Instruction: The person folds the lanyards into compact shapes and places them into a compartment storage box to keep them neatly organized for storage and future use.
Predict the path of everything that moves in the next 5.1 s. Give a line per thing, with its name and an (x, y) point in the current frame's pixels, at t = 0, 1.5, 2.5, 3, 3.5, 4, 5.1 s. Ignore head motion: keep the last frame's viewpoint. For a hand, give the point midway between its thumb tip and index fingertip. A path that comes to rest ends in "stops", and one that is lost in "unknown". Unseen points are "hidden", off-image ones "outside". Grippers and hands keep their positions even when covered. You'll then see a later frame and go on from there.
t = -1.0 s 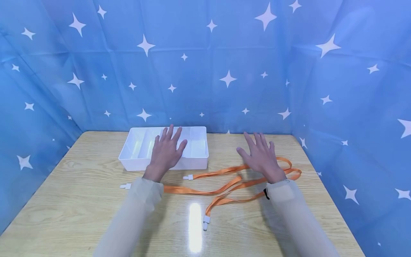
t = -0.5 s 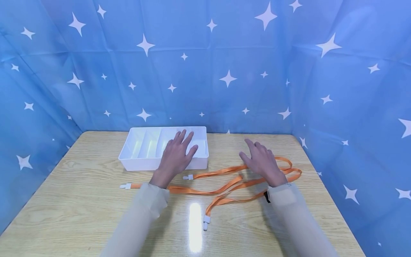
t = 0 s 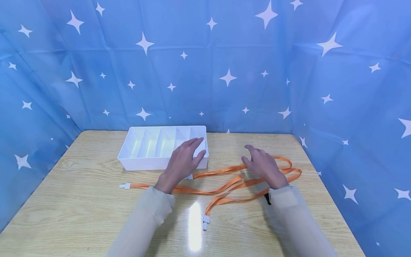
left hand: (210, 146) (226, 170) (222, 173) (219, 172) (219, 173) (219, 180) (218, 176)
right hand: (249, 152) (250, 163) (246, 167) (245, 168) (245, 172) (244, 174) (243, 164)

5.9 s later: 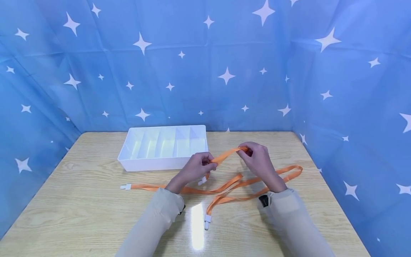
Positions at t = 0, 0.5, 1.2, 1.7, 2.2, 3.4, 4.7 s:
orange lanyard with white clip: (238, 149) (238, 143) (234, 146) (231, 149) (230, 151) (229, 150) (225, 151)
left hand: (222, 166) (224, 159) (231, 160) (236, 164) (234, 162) (233, 158) (234, 152)
right hand: (242, 149) (244, 140) (242, 135) (238, 134) (236, 131) (234, 131) (229, 134)

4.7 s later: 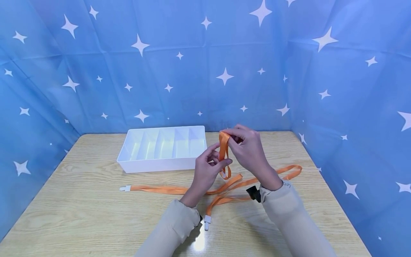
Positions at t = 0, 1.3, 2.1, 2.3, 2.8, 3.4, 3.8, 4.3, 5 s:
orange lanyard with white clip: (224, 151) (226, 151) (223, 151) (222, 152) (219, 154) (218, 158) (217, 161) stops
left hand: (232, 152) (235, 165) (230, 159) (230, 159) (225, 154) (221, 150) (219, 146) stops
right hand: (228, 134) (232, 131) (230, 139) (230, 140) (228, 153) (228, 165) (227, 174) (228, 174) (220, 169)

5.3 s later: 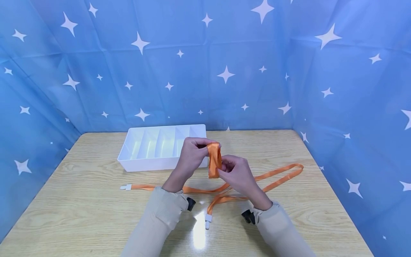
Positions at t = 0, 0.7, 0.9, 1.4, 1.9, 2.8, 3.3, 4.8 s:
orange lanyard with white clip: (215, 160) (215, 158) (215, 156) (216, 158) (215, 161) (213, 160) (213, 164) (226, 162)
left hand: (222, 145) (222, 144) (221, 145) (222, 146) (221, 146) (219, 145) (218, 146) (229, 152)
right hand: (219, 167) (219, 166) (219, 164) (220, 163) (218, 166) (218, 167) (217, 170) (228, 158)

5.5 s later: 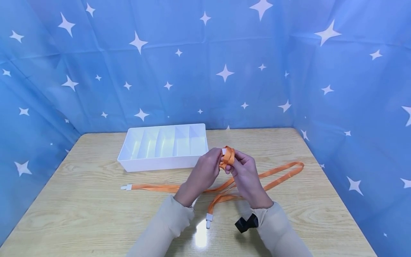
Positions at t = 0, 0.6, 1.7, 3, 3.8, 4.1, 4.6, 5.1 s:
orange lanyard with white clip: (227, 157) (226, 157) (219, 157) (215, 155) (208, 152) (205, 149) (197, 142) (196, 139)
left hand: (229, 158) (229, 159) (228, 161) (223, 157) (216, 152) (213, 149) (205, 141) (202, 140)
right hand: (230, 153) (230, 153) (223, 159) (223, 156) (220, 151) (217, 149) (215, 147) (212, 146)

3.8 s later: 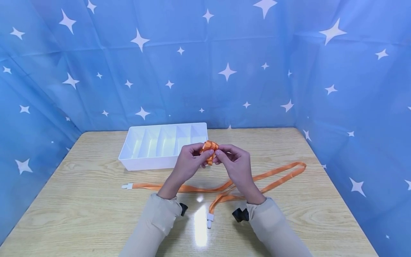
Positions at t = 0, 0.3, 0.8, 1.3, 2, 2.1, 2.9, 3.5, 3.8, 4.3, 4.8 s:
orange lanyard with white clip: (210, 151) (207, 149) (199, 141) (197, 138) (200, 142) (200, 143) (202, 146) stops
left hand: (218, 152) (215, 148) (207, 141) (204, 139) (205, 142) (205, 143) (207, 148) (208, 142) (208, 143) (213, 146) (213, 153)
right hand: (221, 151) (219, 149) (217, 147) (214, 146) (213, 147) (212, 147) (212, 147) (212, 147) (215, 146) (227, 147) (224, 160)

